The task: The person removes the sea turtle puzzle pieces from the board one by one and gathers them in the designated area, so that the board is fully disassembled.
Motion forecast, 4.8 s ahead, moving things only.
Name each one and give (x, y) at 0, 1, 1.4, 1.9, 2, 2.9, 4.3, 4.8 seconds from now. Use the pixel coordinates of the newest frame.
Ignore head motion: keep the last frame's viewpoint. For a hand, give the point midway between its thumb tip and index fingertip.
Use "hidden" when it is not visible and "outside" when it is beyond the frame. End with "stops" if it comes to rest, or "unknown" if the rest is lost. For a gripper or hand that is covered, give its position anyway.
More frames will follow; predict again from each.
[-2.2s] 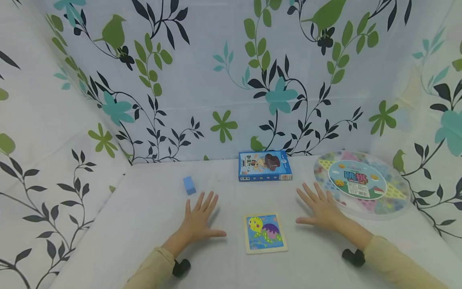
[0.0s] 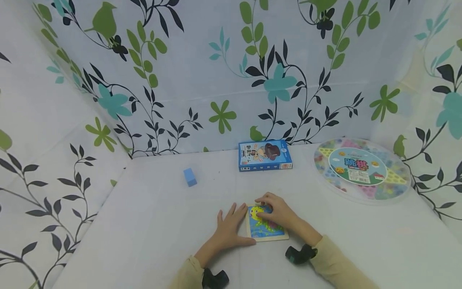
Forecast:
blue and yellow corner puzzle piece: (253, 211) (254, 211) (254, 211) (255, 210) (256, 209) (270, 201) (289, 190) (289, 191)
right hand: (252, 208) (252, 210) (252, 210) (252, 209) (253, 208) (268, 199) (288, 189) (287, 190)

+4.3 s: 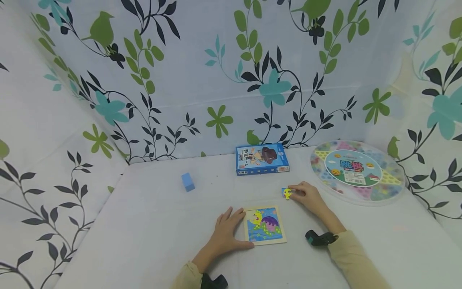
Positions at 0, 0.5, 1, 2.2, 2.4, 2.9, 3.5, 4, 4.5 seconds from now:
right hand: (285, 191) (285, 192) (286, 192) (260, 197) (257, 204) (257, 211) (256, 212) (256, 212) (252, 215)

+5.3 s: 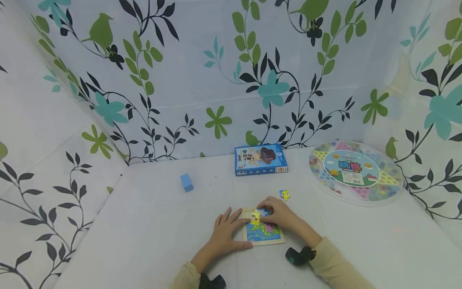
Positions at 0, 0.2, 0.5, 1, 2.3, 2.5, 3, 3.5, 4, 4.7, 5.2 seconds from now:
turtle face edge puzzle piece: (260, 214) (260, 214) (259, 215) (260, 214) (290, 191) (292, 190) (297, 192) stops
right hand: (254, 214) (254, 214) (254, 214) (255, 214) (286, 191) (289, 191) (294, 191) (293, 193) (294, 194) (295, 194) (291, 188)

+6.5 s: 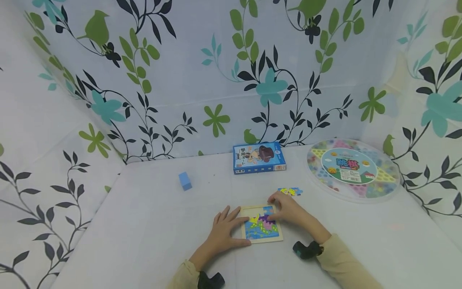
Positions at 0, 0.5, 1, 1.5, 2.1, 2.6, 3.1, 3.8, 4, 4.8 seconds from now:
blue corner puzzle piece: (268, 210) (268, 210) (268, 210) (269, 210) (269, 210) (269, 209) (270, 210) (272, 205) (276, 201) (299, 189)
right hand: (263, 210) (263, 211) (264, 211) (262, 211) (261, 212) (262, 212) (264, 211) (268, 204) (272, 201) (297, 188)

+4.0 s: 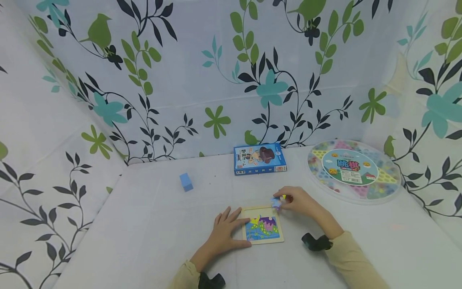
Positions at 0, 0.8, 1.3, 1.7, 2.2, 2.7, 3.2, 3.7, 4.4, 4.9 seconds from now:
blue corner puzzle piece: (276, 202) (300, 190) (308, 190) stops
right hand: (272, 201) (298, 189) (306, 190) (307, 192) (306, 193) (305, 192) (305, 189) (283, 185) (254, 208) (248, 216)

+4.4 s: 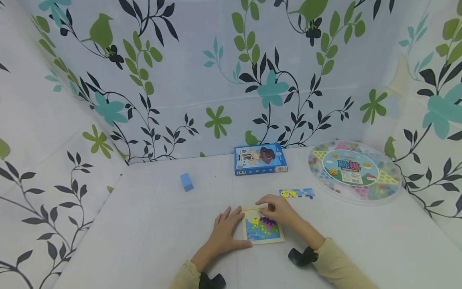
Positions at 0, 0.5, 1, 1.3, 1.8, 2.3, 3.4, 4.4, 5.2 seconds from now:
right hand: (254, 208) (249, 216) (248, 221) stops

